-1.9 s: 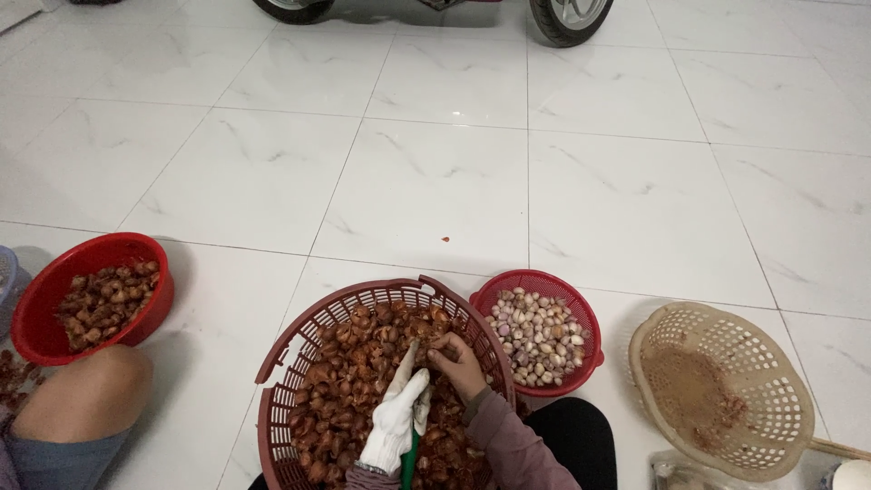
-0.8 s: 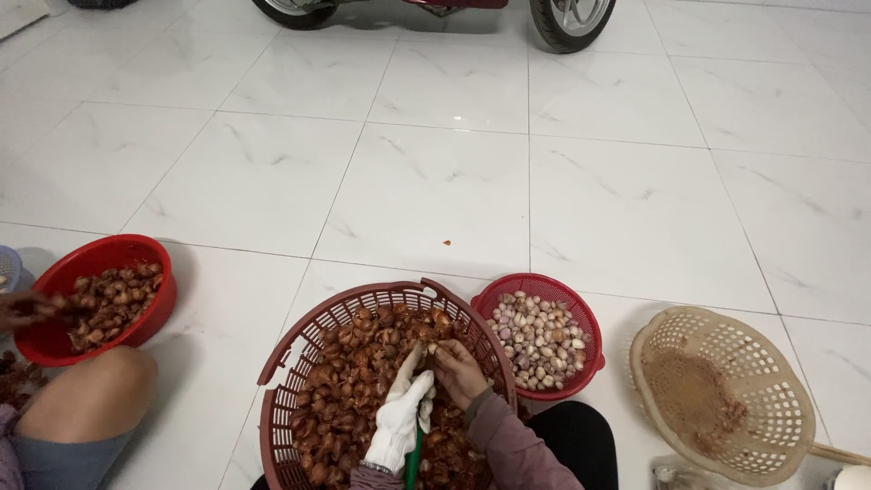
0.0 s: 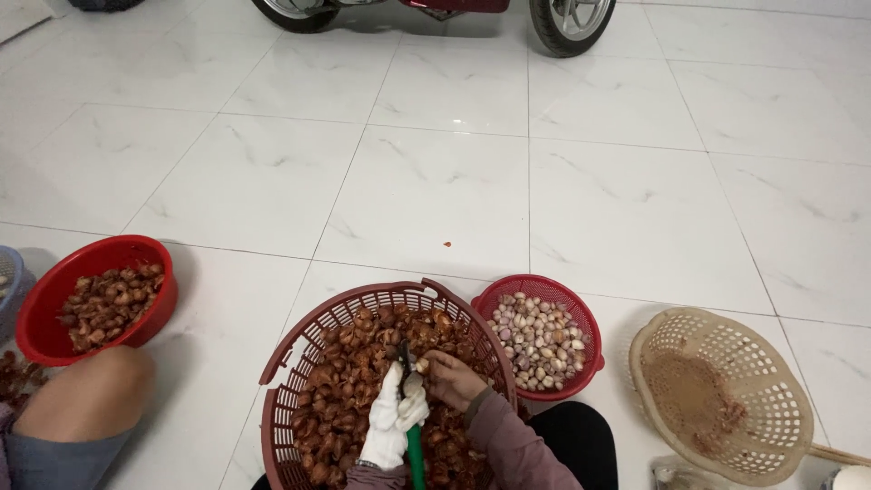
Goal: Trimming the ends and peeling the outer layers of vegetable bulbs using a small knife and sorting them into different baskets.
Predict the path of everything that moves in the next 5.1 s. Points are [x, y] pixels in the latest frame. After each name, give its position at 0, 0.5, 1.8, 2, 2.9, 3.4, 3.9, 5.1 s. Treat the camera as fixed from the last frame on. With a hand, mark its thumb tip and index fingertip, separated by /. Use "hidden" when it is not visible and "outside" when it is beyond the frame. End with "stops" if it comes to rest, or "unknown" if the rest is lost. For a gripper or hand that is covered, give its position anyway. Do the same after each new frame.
small knife with green handle: [414, 430] [415, 431] [412, 443] [411, 433] [403, 446] [414, 439] [414, 442] [408, 452]
left hand: [396, 365]/[418, 366] [409, 365]/[414, 358] [426, 380]/[416, 348] [408, 367]/[410, 345] [411, 369]/[405, 347] [416, 374]/[418, 349] [415, 374]/[421, 348] [430, 380]/[424, 349]
right hand: [430, 366]/[423, 354] [426, 367]/[419, 355] [435, 356]/[428, 342] [437, 357]/[427, 340] [436, 356]/[429, 346] [439, 356]/[429, 342] [443, 354]/[436, 346] [437, 360]/[436, 347]

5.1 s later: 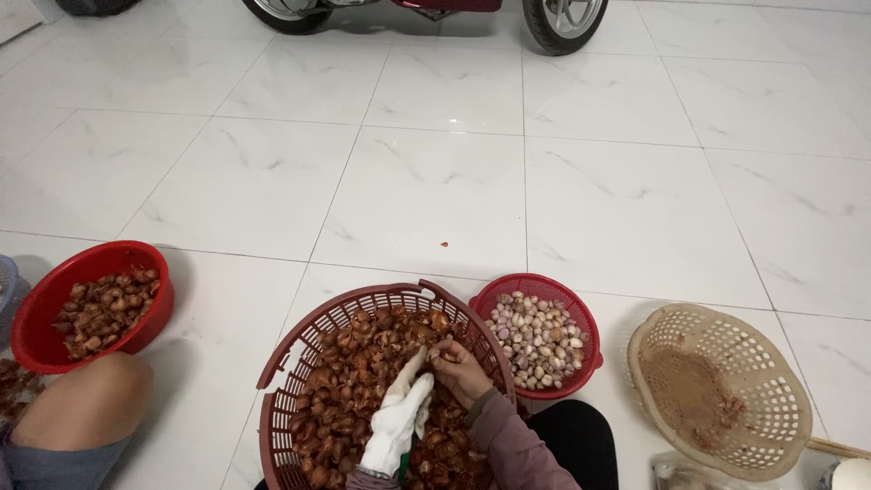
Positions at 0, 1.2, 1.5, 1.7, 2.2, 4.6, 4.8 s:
small knife with green handle: [407, 452] [411, 436] [405, 424] [398, 416] [402, 421] hidden [440, 417]
left hand: [428, 379]/[423, 348] [403, 371]/[401, 349] [397, 370]/[382, 339] [380, 368]/[369, 347] [387, 370]/[380, 349] [450, 366]/[440, 339] [456, 365]/[443, 337]
right hand: [435, 360]/[434, 347] [450, 349]/[444, 336] [451, 344]/[439, 338] [444, 365]/[432, 358] [437, 380]/[425, 356] [463, 349]/[481, 310] [460, 347]/[452, 339]

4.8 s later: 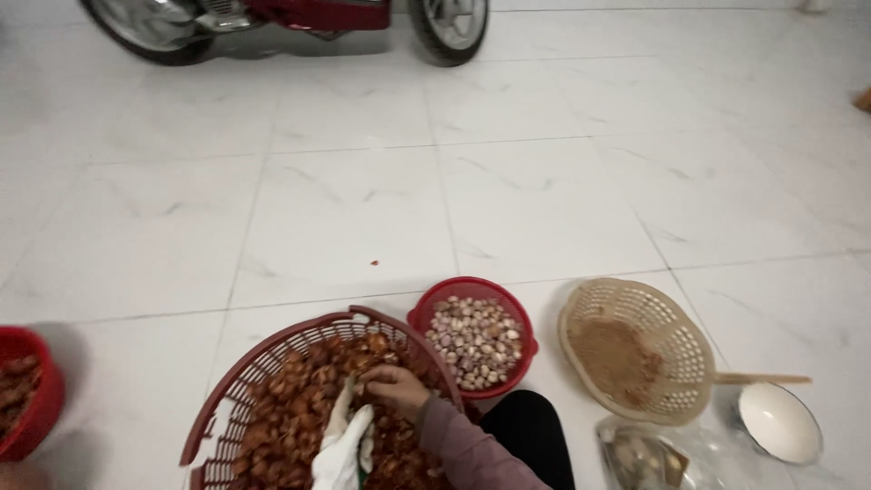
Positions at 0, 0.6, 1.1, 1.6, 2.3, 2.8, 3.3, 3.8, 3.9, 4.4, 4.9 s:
small knife with green handle: [362, 470] [355, 472] [344, 477] outside outside [332, 478] [338, 487] outside [343, 489] [356, 485] [347, 488]
brown-skinned shallot bulb: [358, 387] [356, 391] [343, 400] [338, 394] [337, 413] [339, 397] [335, 398] [340, 393] [340, 394] [340, 396] [340, 403]
left hand: [364, 409]/[347, 382] [352, 409]/[341, 394] [319, 411]/[324, 407] [337, 424]/[322, 397] [324, 418]/[328, 423] [314, 424]/[287, 401] [327, 421]/[315, 399] [340, 424]/[324, 398] [335, 422]/[322, 395] [337, 418]/[330, 398] [323, 422]/[327, 399]
right hand: [367, 386]/[358, 381] [358, 397]/[359, 391] [348, 397]/[338, 391] [350, 397]/[343, 386] [341, 424]/[338, 416] [346, 401]/[344, 392] [346, 397]/[331, 385] [356, 376]/[335, 390] [349, 397]/[340, 388] [351, 401]/[345, 393] [346, 413]/[343, 404]

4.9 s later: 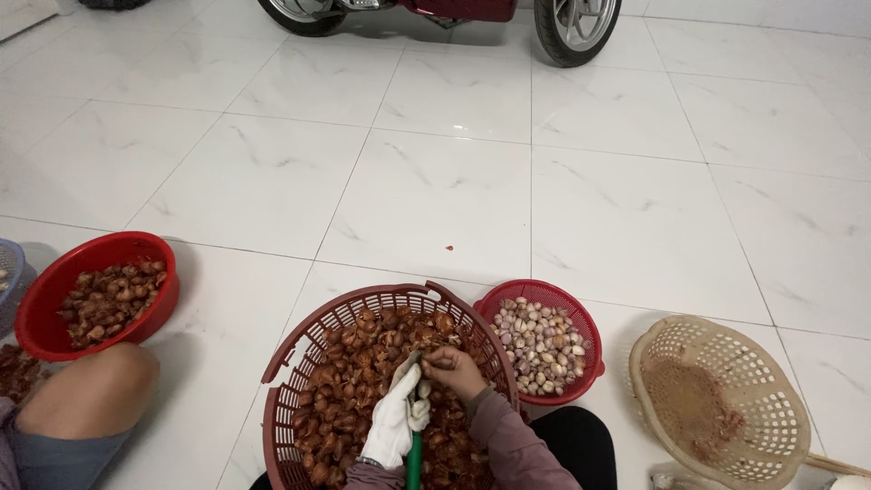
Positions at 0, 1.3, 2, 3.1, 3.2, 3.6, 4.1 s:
left hand: [412, 370]/[417, 352] [400, 367]/[392, 350] [429, 381]/[431, 349] [415, 371]/[397, 341] [424, 380]/[411, 344] [432, 379]/[416, 345] [418, 371]/[417, 355]
right hand: [426, 371]/[425, 362] [438, 357]/[428, 341] [438, 359]/[439, 347] [433, 363]/[427, 342] [430, 363]/[422, 346] [433, 361]/[428, 341] [427, 375]/[427, 364]

